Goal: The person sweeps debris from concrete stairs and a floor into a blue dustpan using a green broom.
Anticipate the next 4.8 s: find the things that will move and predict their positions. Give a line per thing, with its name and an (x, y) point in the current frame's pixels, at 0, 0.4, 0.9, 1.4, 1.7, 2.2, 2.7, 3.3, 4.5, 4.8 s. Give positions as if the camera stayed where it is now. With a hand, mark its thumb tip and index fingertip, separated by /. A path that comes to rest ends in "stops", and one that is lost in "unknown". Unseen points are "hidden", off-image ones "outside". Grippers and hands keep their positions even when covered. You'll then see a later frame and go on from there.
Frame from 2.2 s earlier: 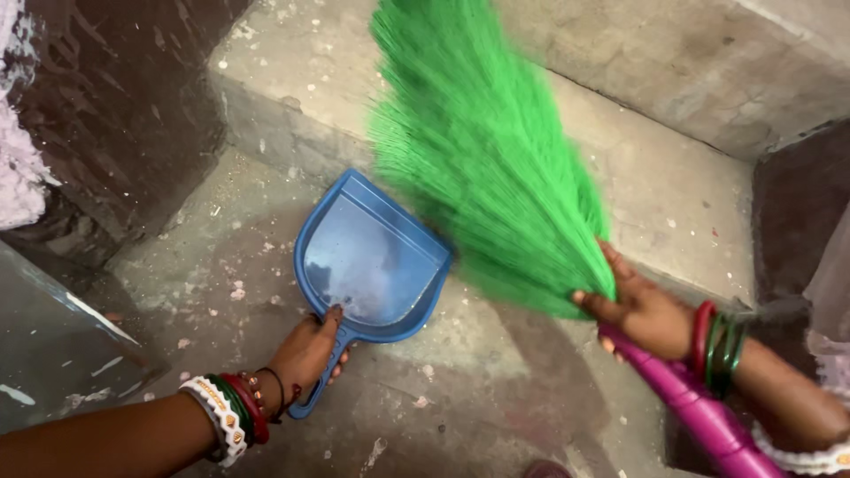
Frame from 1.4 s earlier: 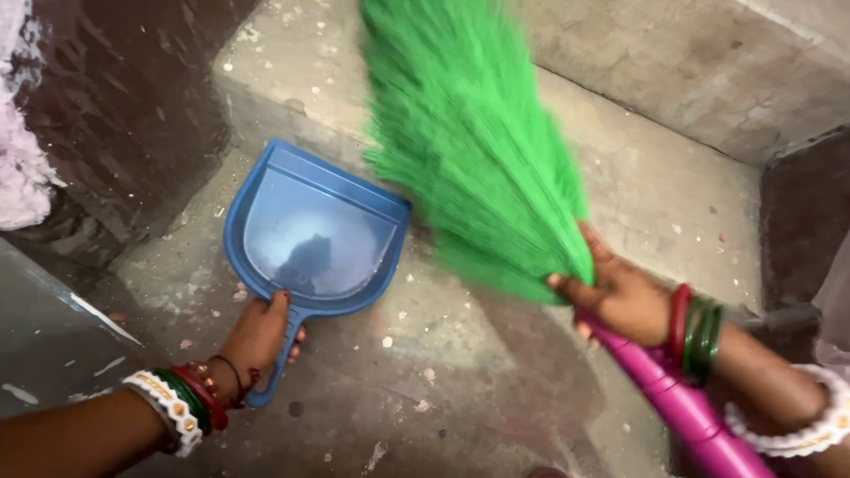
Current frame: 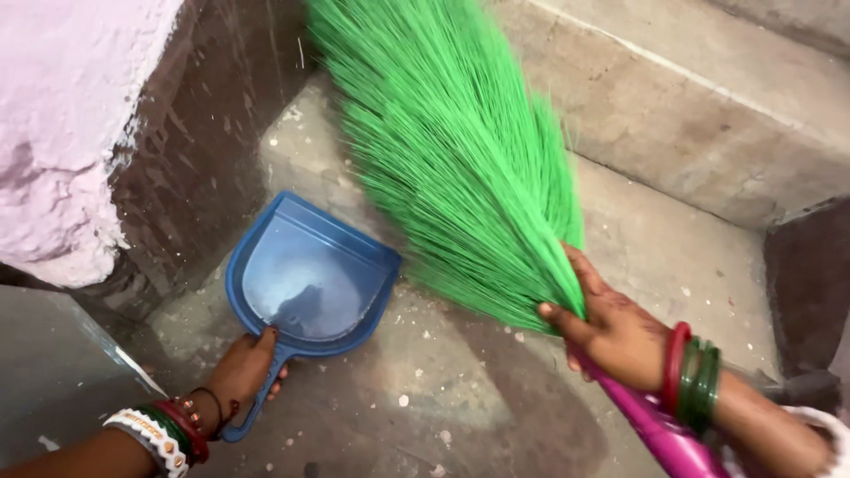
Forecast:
blue plastic dustpan: (308, 281) (282, 282) (288, 275) (278, 272) (278, 270) (276, 273) (262, 281) (308, 276) (411, 356) (447, 361)
green broom with pink handle: (498, 206) (435, 255) (446, 213) (446, 222) (418, 222) (447, 224) (385, 258) (473, 228) (504, 279) (643, 288)
left hand: (270, 328)/(282, 360) (257, 319)/(269, 351) (249, 314)/(261, 350) (249, 310)/(261, 346) (248, 311)/(261, 347) (245, 311)/(258, 345) (261, 310)/(273, 346) (267, 313)/(278, 345) (378, 380)/(384, 412) (414, 407)/(417, 449)
right hand: (544, 312)/(563, 244) (500, 355)/(506, 285) (474, 305)/(501, 246) (501, 327)/(526, 254) (451, 320)/(479, 261) (519, 336)/(541, 264) (438, 344)/(439, 273) (516, 308)/(544, 253) (604, 414)/(604, 337) (677, 394)/(706, 333)

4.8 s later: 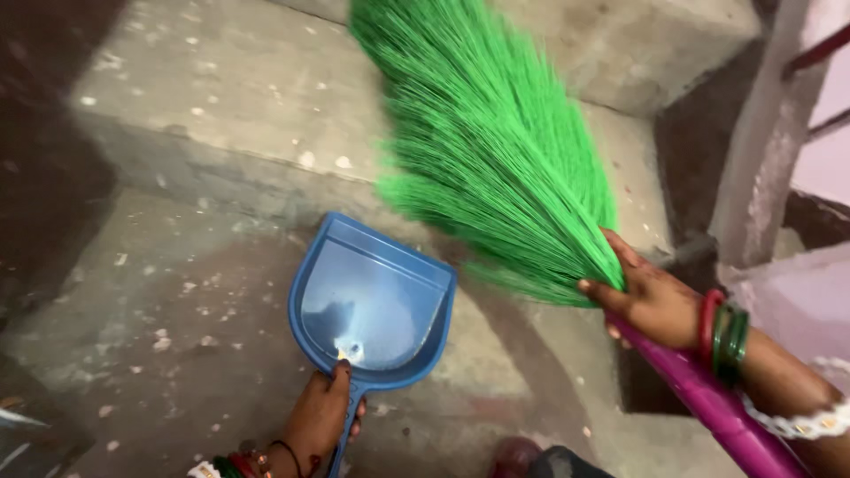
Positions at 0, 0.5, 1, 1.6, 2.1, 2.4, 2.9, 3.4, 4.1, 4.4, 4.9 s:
blue plastic dustpan: (371, 308) (417, 295) (429, 306) (420, 312) (414, 315) (417, 314) (421, 313) (424, 311) (426, 309) (396, 312) (363, 303)
green broom with pink handle: (538, 193) (560, 205) (573, 250) (652, 258) (661, 253) (660, 220) (625, 292) (639, 269) (627, 255) (541, 291) (558, 237)
left hand: (344, 361)/(356, 398) (409, 354)/(426, 379) (433, 362)/(438, 364) (422, 372)/(414, 357) (415, 372)/(406, 357) (415, 373)/(404, 358) (418, 375)/(405, 358) (421, 380)/(405, 360) (415, 376)/(409, 381) (400, 378)/(394, 380) (341, 365)/(336, 376)
right hand: (576, 287)/(599, 224) (637, 330)/(652, 271) (636, 388)/(649, 330) (679, 378)/(704, 349) (716, 402)/(738, 370) (693, 364)/(716, 327) (680, 408)/(695, 375) (675, 391)/(697, 357) (664, 387)/(700, 341) (653, 447)/(661, 381) (614, 388)/(625, 329)

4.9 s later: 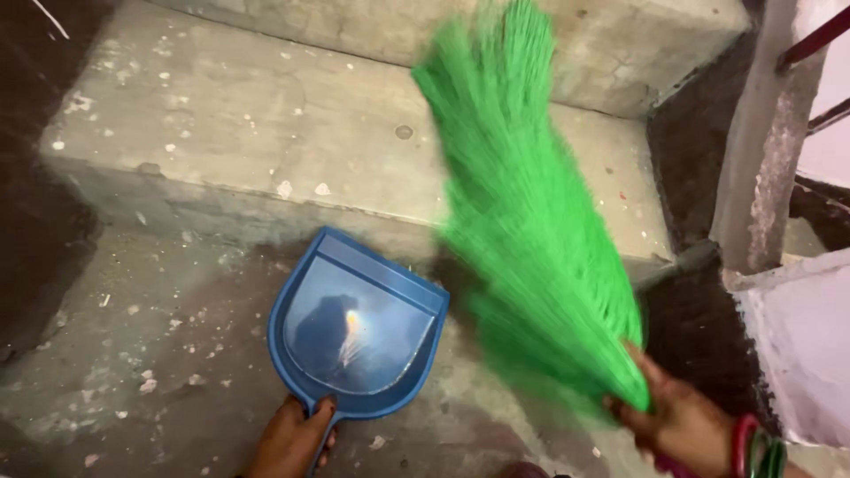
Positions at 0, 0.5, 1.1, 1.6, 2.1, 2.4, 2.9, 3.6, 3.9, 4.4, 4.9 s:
blue plastic dustpan: (355, 329) (291, 336) (175, 317) (125, 302) (131, 287) (128, 285) (86, 310) (107, 306) (144, 290) (141, 300) (141, 305)
green broom with pink handle: (551, 252) (505, 187) (301, 180) (279, 229) (303, 230) (330, 211) (248, 275) (286, 264) (318, 209) (294, 216) (275, 244)
left hand: (333, 397)/(329, 408) (251, 400)/(248, 425) (140, 381)/(144, 427) (109, 352)/(120, 392) (112, 349)/(118, 390) (112, 342)/(119, 381) (110, 342)/(121, 381) (115, 344)/(120, 387) (121, 344)/(127, 383) (133, 347)/(138, 389) (139, 351)/(140, 397)
right hand: (618, 412)/(627, 346) (573, 319)/(587, 245) (446, 315)/(428, 233) (373, 316)/(371, 232) (352, 312)/(372, 231) (359, 263)/(357, 233) (322, 360)/(317, 294) (345, 337)/(347, 283) (348, 276)/(361, 230) (349, 298)/(348, 230) (317, 319)/(340, 244)

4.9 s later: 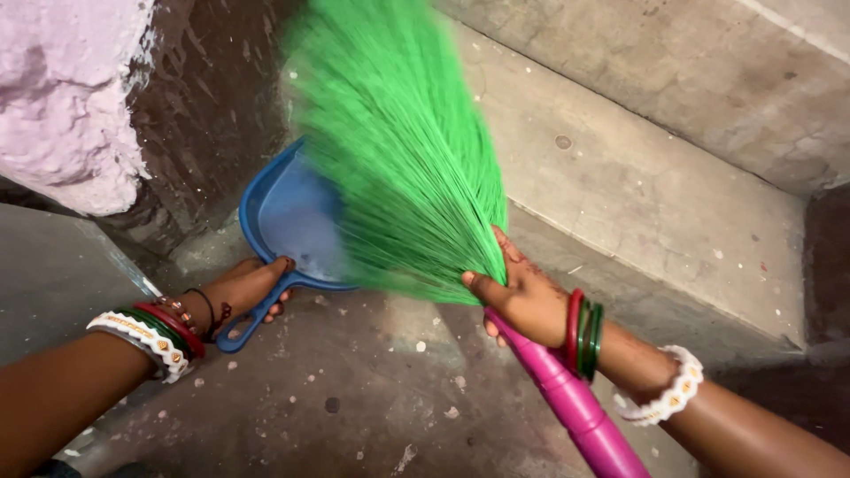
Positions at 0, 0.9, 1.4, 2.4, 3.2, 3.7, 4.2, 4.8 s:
blue plastic dustpan: (303, 223) (317, 229) (308, 226) (319, 222) (320, 223) (307, 225) (324, 224) (312, 229)
green broom with pink handle: (445, 206) (477, 191) (456, 213) (489, 183) (499, 199) (464, 225) (497, 206) (504, 179)
left hand: (290, 260)/(281, 298) (291, 262)/(284, 298) (289, 261)/(282, 298) (293, 263)/(285, 299) (292, 263)/(285, 298) (290, 264)/(284, 299) (296, 267)/(290, 300) (289, 278)/(289, 311)
right hand: (466, 281)/(492, 224) (513, 275)/(539, 209) (498, 316)/(523, 245) (535, 292)/(559, 224) (530, 301)/(560, 232) (512, 333)/(535, 264) (527, 294)/(561, 236) (535, 273)/(560, 220)

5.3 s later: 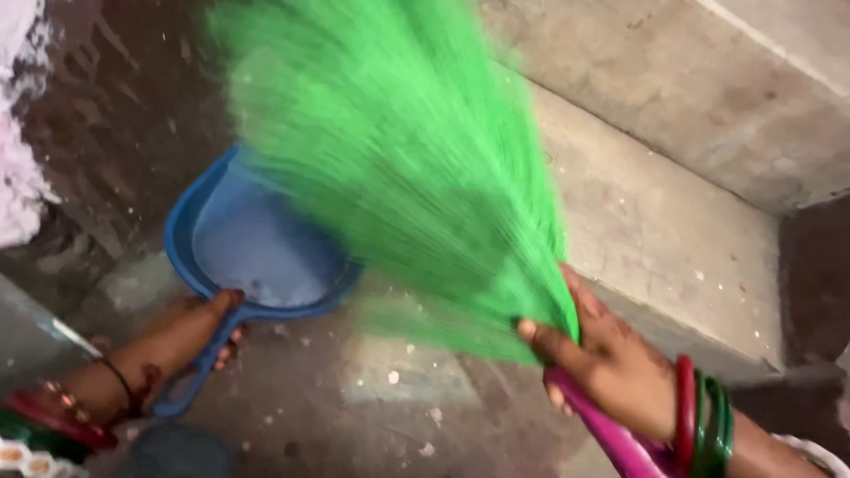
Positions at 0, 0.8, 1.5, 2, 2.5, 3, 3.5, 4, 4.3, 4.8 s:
blue plastic dustpan: (259, 244) (216, 290) outside outside outside outside outside outside outside outside
green broom with pink handle: (452, 212) (415, 258) (425, 334) (421, 424) (446, 385) outside outside outside outside (451, 465)
left hand: (238, 292)/(237, 333) (216, 347)/(240, 375) outside outside outside outside outside outside outside outside
right hand: (518, 330)/(535, 257) (476, 350)/(475, 284) (470, 386)/(458, 323) (460, 472)/(453, 389) (472, 433)/(461, 349) outside/(462, 440) outside outside/(463, 473) outside outside/(491, 421)

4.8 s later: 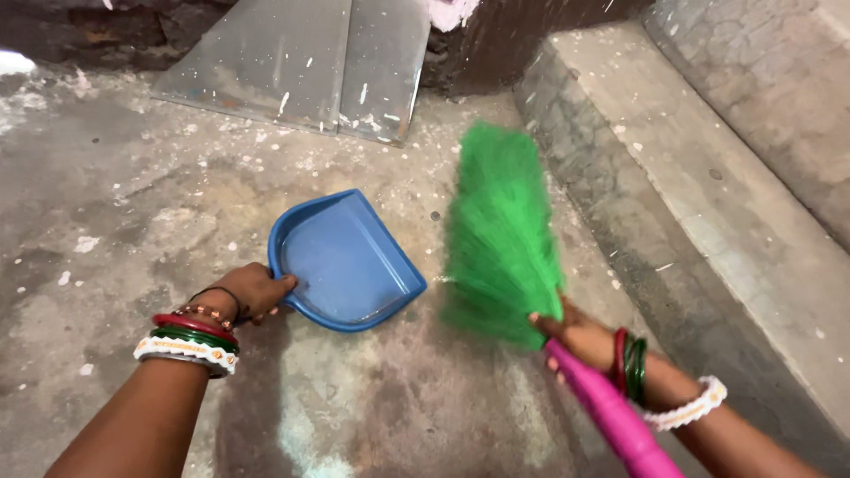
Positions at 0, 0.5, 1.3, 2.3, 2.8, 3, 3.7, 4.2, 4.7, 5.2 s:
blue plastic dustpan: (341, 262) (347, 263) (349, 258) (345, 263) (340, 265) (329, 272) (342, 274) (331, 259) (296, 259) (296, 251)
green broom with pink handle: (518, 279) (557, 251) (550, 271) (502, 277) (532, 264) (487, 288) (527, 282) (559, 216) (430, 284) (526, 210)
left hand: (296, 277)/(268, 312) (302, 279)/(275, 314) (305, 282)/(277, 317) (297, 282)/(272, 312) (291, 293)/(278, 324) (288, 296)/(270, 329) (300, 296)/(277, 328) (291, 284)/(272, 317) (282, 280)/(267, 314) (257, 276)/(240, 312)
right hand: (529, 318)/(558, 290) (565, 296)/(573, 300) (587, 338)/(598, 335) (515, 335)/(536, 299) (545, 312)/(564, 291) (509, 342)/(528, 308) (552, 338)/(572, 306) (575, 275)/(609, 247) (521, 355)/(534, 304) (533, 258)/(568, 225)

